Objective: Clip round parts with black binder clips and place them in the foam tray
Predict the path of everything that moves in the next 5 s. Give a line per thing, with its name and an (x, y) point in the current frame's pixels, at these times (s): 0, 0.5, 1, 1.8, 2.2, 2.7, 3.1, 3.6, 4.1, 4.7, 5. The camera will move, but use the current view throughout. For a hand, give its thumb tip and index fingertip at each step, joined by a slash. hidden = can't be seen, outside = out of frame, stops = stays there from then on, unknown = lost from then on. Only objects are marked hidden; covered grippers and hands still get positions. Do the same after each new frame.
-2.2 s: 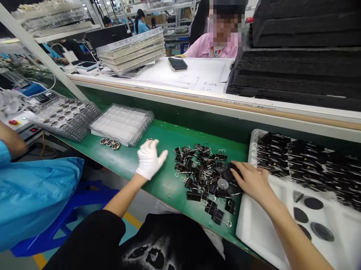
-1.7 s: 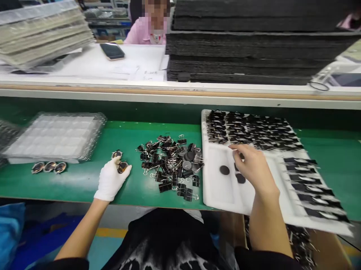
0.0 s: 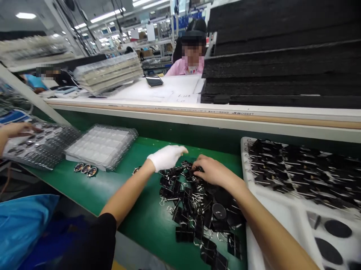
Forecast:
round metal watch case: hidden hidden hidden (180, 148) (199, 165) (200, 166) (198, 166) (202, 163) (206, 168) (205, 165) (196, 159)
black round disc: hidden hidden hidden hidden hidden hidden (193, 160) (201, 158) (205, 163) (202, 161) (195, 155)
black binder clip: hidden hidden hidden (191, 143) (206, 160) (205, 160) (210, 159) (215, 158) (212, 160) (207, 160) (192, 147)
left hand: (180, 155)/(188, 152) (183, 169)/(189, 169) (182, 155)/(184, 157) (193, 149)/(184, 158) (205, 166)/(196, 166) (208, 169)/(202, 166) (209, 167)/(203, 151) (207, 161)/(201, 165) (208, 169)/(198, 173) (210, 168)/(199, 146) (196, 151)/(187, 130)
right hand: (195, 172)/(192, 171) (193, 171)/(192, 174) (190, 151)/(190, 151) (196, 148)/(196, 140) (227, 137)/(205, 153) (220, 136)/(212, 153) unknown

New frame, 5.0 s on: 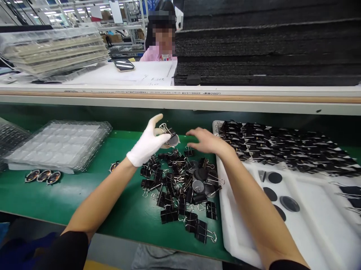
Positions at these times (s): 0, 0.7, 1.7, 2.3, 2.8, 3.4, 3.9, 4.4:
round metal watch case: (173, 141) (167, 138) (177, 141) (180, 139) (184, 158) (289, 186) (243, 214) (248, 203)
black round disc: (173, 140) hidden (177, 140) (181, 136) (185, 156) (290, 184) (243, 212) (249, 201)
black binder clip: (170, 133) (163, 138) (168, 137) (173, 137) (180, 156) (286, 192) (232, 207) (239, 200)
black binder clip: hidden (173, 133) (188, 141) (186, 140) (188, 160) (293, 171) (256, 223) (261, 208)
left hand: (174, 135)/(163, 117) (178, 135)/(175, 140) (180, 137)/(165, 118) (182, 138)/(167, 131) (191, 154)/(190, 148) (205, 166)/(208, 171) (237, 198)/(234, 189) (232, 187)/(225, 186)
right hand: (185, 144)/(184, 138) (177, 122)/(179, 131) (208, 117)/(194, 137) (211, 119)/(190, 134) (202, 175)/(197, 147) (291, 166)/(295, 174) (248, 226)/(234, 203) (265, 209)/(251, 190)

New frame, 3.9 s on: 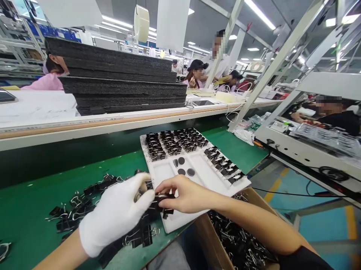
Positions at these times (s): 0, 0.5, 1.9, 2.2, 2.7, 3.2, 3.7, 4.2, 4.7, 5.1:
round metal watch case: (158, 200) (162, 190) hidden hidden hidden hidden hidden hidden hidden hidden
black round disc: (158, 198) (162, 188) hidden hidden hidden hidden hidden hidden hidden hidden
black binder clip: (151, 200) (157, 191) hidden hidden hidden hidden hidden hidden hidden hidden
black binder clip: (165, 200) (168, 188) hidden hidden hidden hidden hidden hidden hidden hidden
round metal watch case: outside outside outside outside outside (33, 259) stops
round metal watch case: hidden hidden hidden hidden hidden hidden (33, 221) (41, 218) (48, 199) (95, 211)
dark round disc: hidden hidden hidden hidden hidden hidden hidden hidden (133, 180) (103, 200)
right hand: (161, 205)/(153, 196) (170, 187)/(163, 180) unknown

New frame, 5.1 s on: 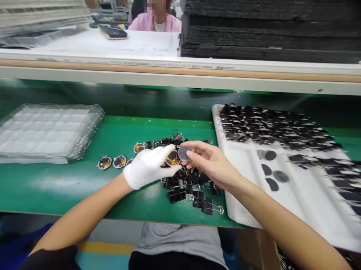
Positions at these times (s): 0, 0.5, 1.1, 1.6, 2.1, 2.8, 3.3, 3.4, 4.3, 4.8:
round metal watch case: (173, 157) (178, 161) (193, 157) (199, 151) (194, 160) (208, 150) (214, 149) (214, 148) (224, 136) (211, 145)
dark round disc: (185, 153) (179, 159) (193, 156) (199, 150) (194, 158) (208, 149) (214, 148) (214, 146) (226, 135) (211, 144)
black binder clip: hidden hidden hidden (166, 137) (192, 146) (198, 140) (208, 154) (207, 153) (229, 142) (216, 155)
black binder clip: hidden hidden hidden hidden hidden hidden hidden hidden (177, 138) (176, 129)
left hand: (177, 163)/(175, 147) (182, 175)/(183, 144) (182, 137)/(186, 125) (167, 138)/(162, 138) (193, 139)/(187, 137) (198, 150)/(177, 153) (198, 162)/(182, 163) (198, 160)/(183, 162) (180, 132)/(168, 138) (171, 123)/(165, 126)
right hand: (184, 153)/(179, 145) (177, 164)/(179, 158) (195, 155)/(194, 147) (201, 147)/(198, 145) (199, 158)/(197, 152) (211, 147)/(205, 143) (212, 147)/(210, 142) (212, 147)/(210, 141) (223, 131)/(222, 131) (209, 142)/(201, 142)

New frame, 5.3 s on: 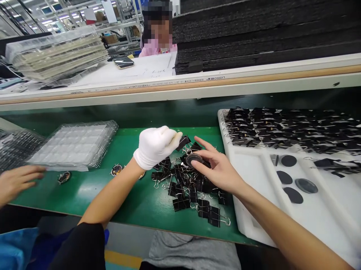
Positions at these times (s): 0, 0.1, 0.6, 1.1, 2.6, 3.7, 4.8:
round metal watch case: (195, 161) (195, 160) (195, 163) (201, 166) (203, 161) (218, 159) (228, 183)
dark round disc: (195, 160) (195, 159) (195, 160) (202, 165) (203, 159) (218, 158) (227, 181)
black binder clip: hidden hidden hidden hidden hidden (228, 157) (243, 186)
black binder clip: (183, 142) (184, 139) (175, 140) stops
black binder clip: hidden hidden hidden (168, 147) (187, 148) (207, 159) (208, 179)
left hand: (177, 132)/(168, 143) (177, 133)/(168, 143) (171, 130)/(166, 141) (167, 134)/(161, 142) (179, 131)/(175, 144) (199, 162)/(181, 167) (211, 186)/(215, 166)
right hand: (191, 161)/(187, 158) (191, 160)/(187, 159) (195, 164)/(187, 159) (198, 168)/(195, 169) (202, 164)/(195, 156) (213, 161)/(211, 158) (234, 188)/(231, 175)

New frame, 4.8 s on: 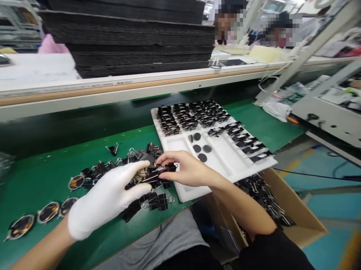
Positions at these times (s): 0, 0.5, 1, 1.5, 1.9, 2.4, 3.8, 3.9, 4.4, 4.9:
round metal watch case: (69, 207) hidden hidden hidden hidden hidden (79, 204) (79, 204) (67, 200) (129, 168)
round metal watch case: (157, 173) (224, 132) (222, 132) (219, 134) stops
dark round disc: (157, 171) (224, 131) (222, 131) hidden hidden hidden hidden hidden hidden hidden
black binder clip: (167, 170) (233, 132) (231, 131) (226, 131) (226, 131) (226, 131) hidden hidden hidden hidden
black binder clip: (150, 176) (215, 134) stops
gray-rimmed round disc: (207, 149) (207, 149) (207, 149) hidden hidden hidden hidden (169, 171) (139, 187) (137, 162)
black round disc: (197, 149) (197, 149) (197, 149) (197, 149) (197, 149) (197, 149) (181, 176) (180, 178) hidden hidden
black round disc: (197, 137) (197, 137) (197, 137) (198, 143) (199, 149) hidden hidden hidden hidden hidden
black round disc: (202, 157) (202, 157) (202, 157) (202, 157) (202, 157) (202, 157) (185, 179) (183, 181) hidden hidden
left hand: (146, 182)/(148, 163) (146, 180)/(150, 161) (140, 180)/(144, 162) (133, 180)/(137, 165) (112, 191)/(119, 174) (94, 198)/(101, 181) (86, 209)/(79, 197) (90, 208)/(85, 194) (77, 193)/(79, 193) (132, 167)/(138, 154)
right hand: (162, 175)/(159, 166) (224, 135)/(224, 133) (220, 134)/(218, 129) (193, 145)/(191, 142) (196, 151)/(196, 151) (202, 145)/(211, 155) unknown

